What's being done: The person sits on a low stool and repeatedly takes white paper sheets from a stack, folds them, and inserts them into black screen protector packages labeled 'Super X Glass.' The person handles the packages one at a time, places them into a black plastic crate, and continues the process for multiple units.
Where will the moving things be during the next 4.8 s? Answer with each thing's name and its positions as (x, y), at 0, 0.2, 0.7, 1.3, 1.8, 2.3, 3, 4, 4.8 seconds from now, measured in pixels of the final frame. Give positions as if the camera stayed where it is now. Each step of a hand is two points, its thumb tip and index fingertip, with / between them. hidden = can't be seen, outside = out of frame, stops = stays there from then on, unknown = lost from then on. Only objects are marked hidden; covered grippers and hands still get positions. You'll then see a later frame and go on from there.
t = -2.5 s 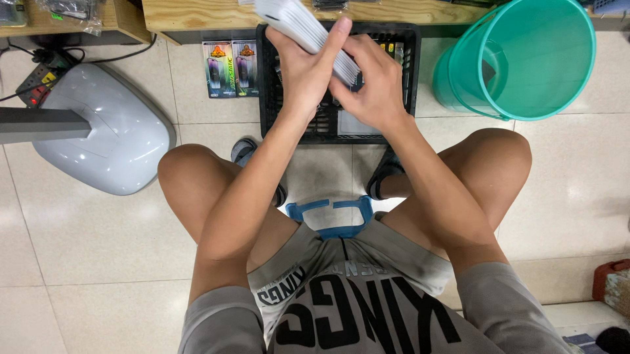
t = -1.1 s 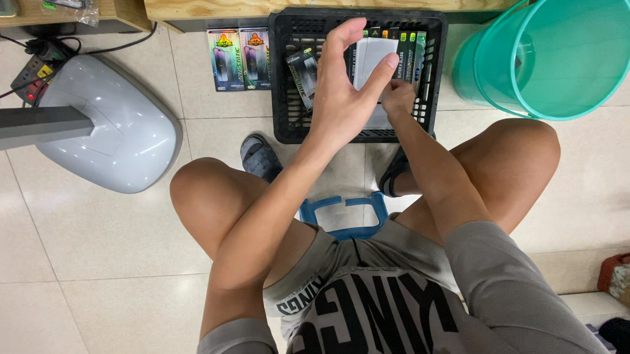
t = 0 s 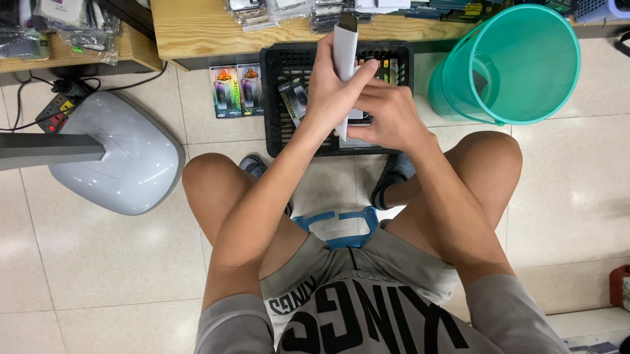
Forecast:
white paper sleeve: (345, 69) (351, 52) (362, 68) (347, 57) (351, 55) (351, 58) (355, 55) (350, 58) (359, 79)
black Super X Glass screen protector: (348, 22) (365, 27) (399, 40) (456, 34) (389, 62) (384, 67) (385, 71) (384, 72) (378, 62)
left hand: (371, 61)/(350, 42) (366, 65)/(334, 13) (368, 90)/(356, 33) (382, 79)/(325, 4) (355, 39)/(364, 30) (371, 55)/(371, 36) (368, 43)/(372, 47) (367, 43)/(372, 47) (350, 42)/(364, 52)
right hand: (348, 110)/(346, 106) (373, 67)/(371, 70) (436, 23)/(426, 38) (508, 18)/(473, 3) (420, 43)/(369, 48) (412, 43)/(361, 45) (414, 46)/(362, 49) (408, 51)/(358, 56) (358, 70)/(392, 41)

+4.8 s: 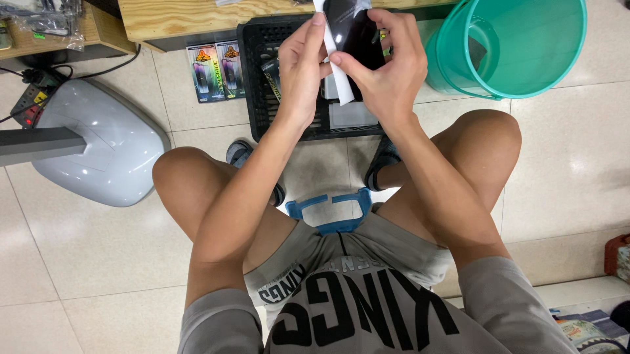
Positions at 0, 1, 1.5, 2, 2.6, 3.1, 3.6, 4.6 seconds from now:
white paper sleeve: (335, 61) (292, 58) (294, 46) (315, 47) (351, 68) (368, 77) (365, 76) (346, 66)
black Super X Glass screen protector: (354, 41) (336, 51) (342, 45) (376, 22) (431, 16) hidden hidden (340, 70)
left hand: (321, 20)/(339, 29) (309, 7)/(320, 18) (316, 12)/(324, 16) (321, 14)/(318, 13) (355, 63)/(331, 83) (367, 76)/(340, 91) (366, 73)/(343, 90) (349, 48)/(348, 53)
right hand: (333, 51)/(369, 16) (360, 45)/(365, 26) (366, 43)/(368, 26) (358, 44)/outside outside unknown

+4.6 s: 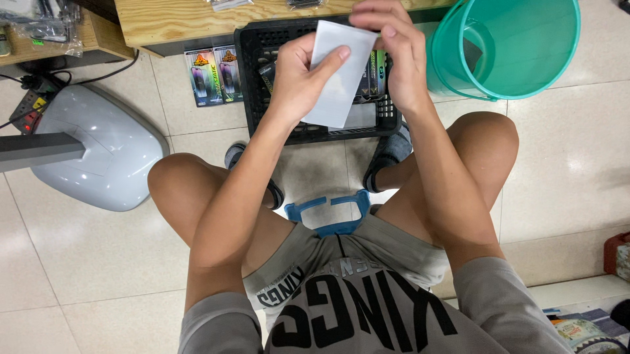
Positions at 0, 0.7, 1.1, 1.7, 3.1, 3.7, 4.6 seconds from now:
white paper sleeve: (338, 74) (348, 36) (370, 71) (367, 63) (368, 56) stops
white paper sleeve: hidden hidden hidden hidden (325, 54) (328, 65) (231, 39)
left hand: (347, 51)/(345, 57) (305, 25)/outside (319, 40)/(301, 15) (331, 49)/(312, 15) (329, 53)/(314, 22) (332, 57)/(317, 25) (283, 10)/outside
right hand: (381, 30)/(350, 34) (357, 62)/(359, 73) (379, 89)/(375, 92) (368, 90)/(376, 83) (349, 88)/(354, 89) (347, 83)/(359, 80) (299, 58)/(298, 54)

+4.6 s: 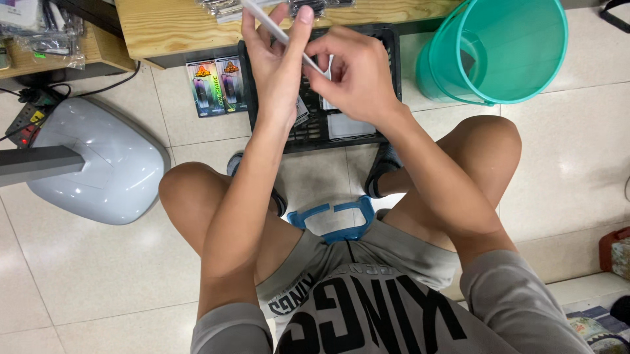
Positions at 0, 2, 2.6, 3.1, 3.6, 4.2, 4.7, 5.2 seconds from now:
white paper sleeve: (285, 37) (378, 35) (379, 45) (385, 44) (387, 42) (374, 38) (416, 36) (356, 36)
black Super X Glass screen protector: hidden (437, 23) (380, 52) (377, 52) (379, 52) (383, 46) (368, 31) (350, 49)
left hand: (304, 17)/(253, 2) (354, 54)/outside (349, 29)/(364, 23) (361, 40)/(364, 24) (358, 41)/(362, 25) (350, 36)/(339, 9) (359, 47)/(364, 59) (326, 31)/(332, 43)
right hand: (316, 63)/(316, 59) outside (418, 15)/(366, 13) (418, 15)/(380, 12) (415, 15)/(375, 12) (424, 10)/(387, 0) (380, 34)/(377, 27) (374, 37)/(375, 1)

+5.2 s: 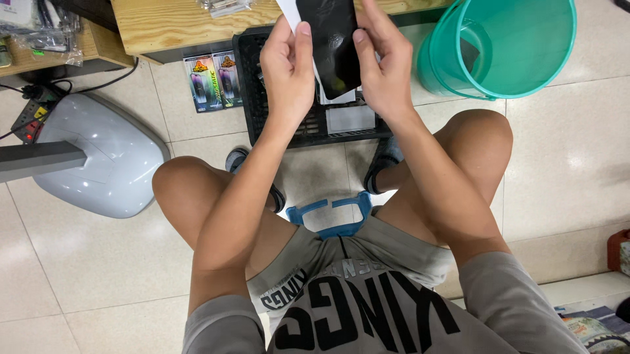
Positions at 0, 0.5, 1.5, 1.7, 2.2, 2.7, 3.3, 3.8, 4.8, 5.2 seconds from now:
white paper sleeve: (303, 39) (282, 21) (277, 25) (290, 47) (316, 52) (365, 64) hidden hidden (303, 38) (351, 54)
black Super X Glass screen protector: (332, 45) (331, 48) (331, 50) (337, 47) (386, 37) (427, 23) (392, 28) (377, 21) hidden hidden
left hand: (304, 27)/(312, 39) (298, 19)/(308, 39) (298, 19)/(301, 44) (307, 22)/(315, 24) (314, 25)/(316, 53) (358, 63)/(326, 83) (371, 77)/(358, 97) (360, 63)/(361, 78) (299, 19)/(290, 13) (308, 34)/(276, 8)
right hand: (357, 32)/outside (356, 36)/(359, 3) (354, 43)/(362, 8) (357, 40)/(364, 6) (385, 14)/outside outside outside outside (325, 82)/(334, 86) (364, 72)/(364, 80)

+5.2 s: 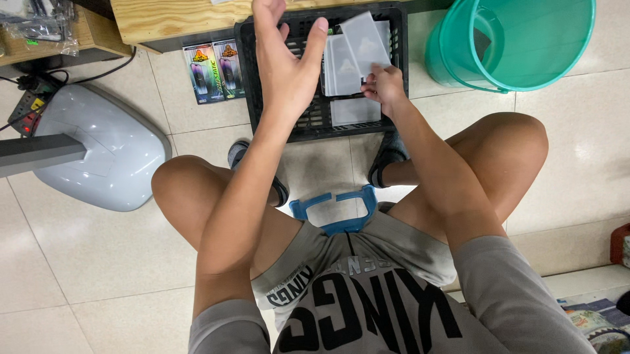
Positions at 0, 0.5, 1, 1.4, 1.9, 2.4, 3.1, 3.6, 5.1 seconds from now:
white paper sleeve: hidden (339, 57) (339, 57) (331, 44) (264, 10) hidden hidden hidden (405, 49)
black Super X Glass screen protector: hidden hidden hidden hidden hidden hidden (394, 32) (399, 29) (372, 50)
left hand: (318, 24)/outside (333, 39)/(304, 2) (337, 41)/(309, 6) (334, 43)/(311, 10) (308, 12)/outside (337, 26)/(322, 3) (368, 77)/(352, 11) (386, 100)/(357, 33) (351, 27)/(347, 19)
right hand: (372, 63)/(371, 71) (384, 71)/(377, 76) (370, 70)/(378, 69) (341, 83)/(359, 72) (321, 41)/(329, 50) (335, 101)/(336, 89) (392, 19)/(396, 40) (396, 71)/(403, 13) (407, 3)/(351, 8)

